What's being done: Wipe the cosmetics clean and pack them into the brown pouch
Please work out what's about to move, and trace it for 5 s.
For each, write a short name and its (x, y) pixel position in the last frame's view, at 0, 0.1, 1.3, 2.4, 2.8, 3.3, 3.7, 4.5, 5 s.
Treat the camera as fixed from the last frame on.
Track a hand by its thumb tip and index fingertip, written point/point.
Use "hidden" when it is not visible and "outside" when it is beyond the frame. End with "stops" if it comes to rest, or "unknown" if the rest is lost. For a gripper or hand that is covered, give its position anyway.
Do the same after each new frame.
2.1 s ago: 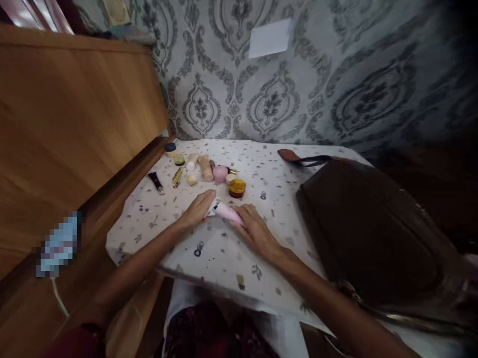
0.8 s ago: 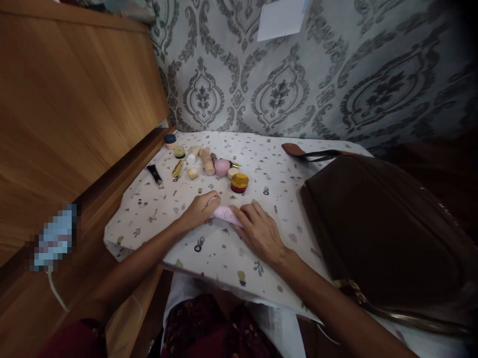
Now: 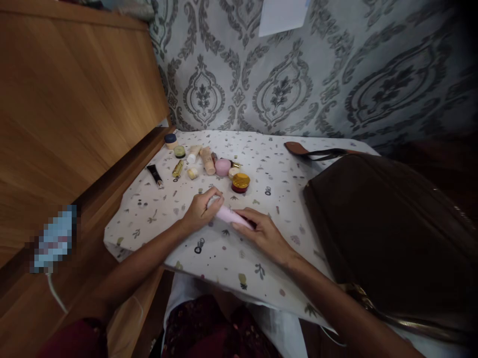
pink cosmetic tube: (231, 216) (231, 217) (225, 231) (202, 212) (216, 217) (216, 218) (217, 220) (207, 211) (215, 217)
white wipe: (213, 201) (212, 202) (232, 212) (237, 230) (201, 219) (204, 220) (229, 226) (233, 224) (191, 213)
left hand: (223, 197)/(220, 203) (225, 200)/(221, 201) (242, 229)/(239, 210) (241, 218)/(236, 219) (207, 202)/(205, 205) (208, 203)/(205, 207) (230, 210)/(226, 213) (231, 224)/(234, 213) (189, 216)/(196, 205)
right hand: (232, 222)/(227, 216) (232, 222)/(227, 224) (230, 221)/(232, 219) (239, 226)/(239, 224) (233, 227)/(236, 224) (233, 227)/(232, 220) (238, 228)/(237, 225) (233, 227)/(234, 224) (232, 226)/(233, 221)

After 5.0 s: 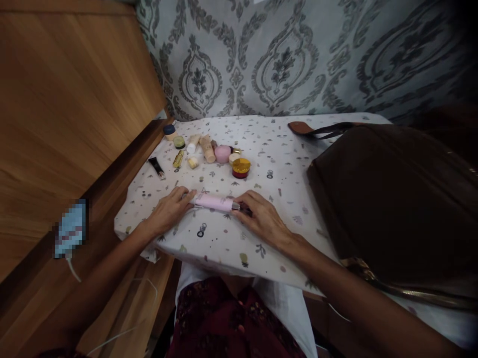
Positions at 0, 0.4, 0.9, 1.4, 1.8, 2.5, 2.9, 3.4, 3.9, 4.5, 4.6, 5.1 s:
pink cosmetic tube: (216, 203) (216, 202) (208, 197) (223, 198) (224, 198) (213, 193) (220, 197) (224, 199) (225, 198) (226, 197) (216, 191) (219, 194)
white wipe: (193, 201) (189, 201) (237, 209) (203, 195) (206, 193) (239, 209) (197, 188) (215, 196) (216, 193) (224, 196) (238, 206) (194, 189)
left hand: (191, 204)/(197, 192) (189, 201)/(194, 190) (226, 212)/(236, 201) (194, 193)/(208, 183) (202, 193)/(213, 182) (227, 208)/(237, 198) (192, 185)/(200, 175) (213, 198)/(220, 191) (208, 194)/(217, 186) (217, 196)/(227, 185) (226, 208)/(240, 193) (190, 191)/(199, 180)
right hand: (233, 210)/(234, 206) (235, 207)/(232, 203) (236, 208)/(235, 209) (236, 201)/(234, 202) (238, 206)/(236, 200) (239, 207)/(237, 205) (236, 207)/(234, 204) (235, 204)/(232, 201) (236, 204)/(231, 199) (237, 207)/(234, 203) (240, 208)/(236, 205) (236, 204)/(235, 201)

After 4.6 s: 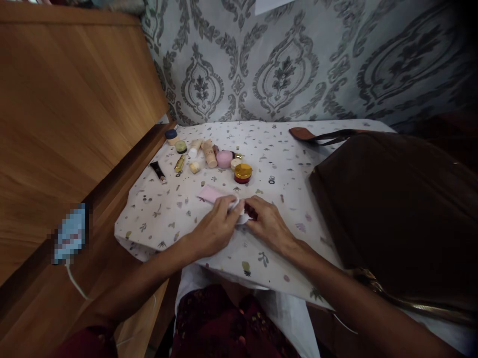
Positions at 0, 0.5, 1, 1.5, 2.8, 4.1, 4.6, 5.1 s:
pink cosmetic tube: (217, 197) (221, 200) (225, 200) (224, 187) (274, 157) hidden hidden hidden
white wipe: (240, 213) (195, 194) (208, 189) (243, 209) (247, 195) hidden hidden outside
left hand: (228, 214)/(242, 199) (191, 196)/(201, 185) (207, 197)/(216, 182) (229, 210)/(246, 195) (268, 201)/(251, 157) unknown
right hand: (242, 214)/(238, 211) (238, 210)/(237, 207) (236, 206)/(233, 204) (245, 199)/(244, 203) (306, 204)/(276, 156) unknown

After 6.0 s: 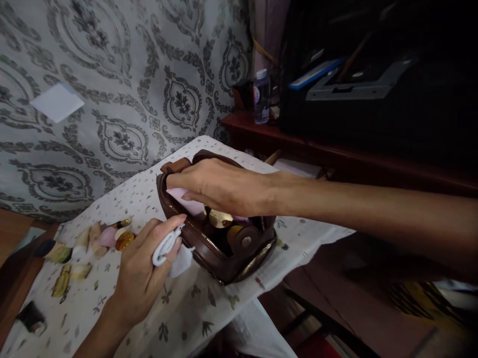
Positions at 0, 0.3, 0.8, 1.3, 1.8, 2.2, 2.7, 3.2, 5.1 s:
pink cosmetic tube: (188, 203) (194, 205) (195, 202) (193, 197) (192, 196) (191, 196) (136, 226) hidden hidden
white wipe: (170, 249) (169, 251) (168, 251) (170, 249) (172, 252) (175, 250) (145, 259) (139, 278) (96, 290)
black cosmetic tube: (32, 319) (32, 319) (32, 319) (32, 319) (32, 319) (32, 319) (32, 319) (32, 319) (98, 286)
left hand: (175, 237)/(186, 218) (174, 238)/(186, 218) (175, 239)/(186, 218) (177, 240)/(187, 215) (177, 240)/(186, 217) (178, 238)/(189, 213) (145, 259)/(149, 240) (136, 283)/(142, 269) (91, 287)/(105, 280)
right hand: (186, 197)/(186, 202) (200, 195)/(204, 197) (203, 186)/(211, 195) (196, 207)/(192, 183) (193, 197)/(186, 195) (202, 203)/(191, 191) (155, 272)/(147, 284) (113, 293)/(117, 291) unknown

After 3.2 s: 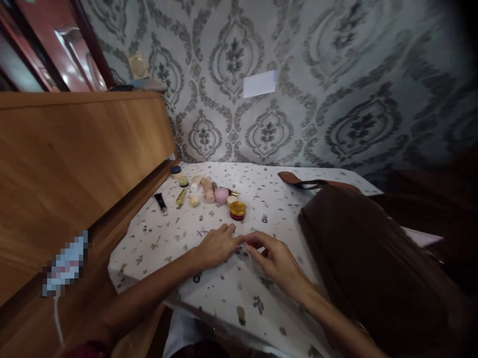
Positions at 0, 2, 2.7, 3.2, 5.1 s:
white wipe: (240, 245) (210, 224) hidden hidden (195, 227)
black cosmetic tube: (161, 203) (207, 221) (201, 224) (202, 225) (214, 233)
left hand: (240, 247)/(243, 240) (216, 221)/(213, 221) (221, 230)/(226, 230) (216, 236)/(227, 230) (191, 228)/(197, 226)

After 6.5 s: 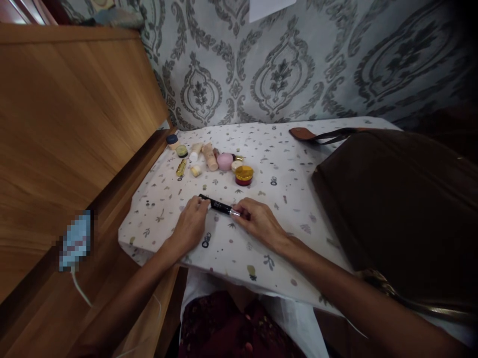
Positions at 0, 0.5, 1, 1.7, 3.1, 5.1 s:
white wipe: (208, 206) (207, 204) (205, 203) hidden (221, 217) hidden
black cosmetic tube: (220, 206) (221, 207) (219, 204) (218, 204) (226, 217) (214, 192)
right hand: (235, 213)/(234, 215) (235, 215)/(235, 215) (234, 212)/(235, 215) (236, 213)/(236, 216) (229, 220)/(229, 222) (235, 199)/(238, 216)

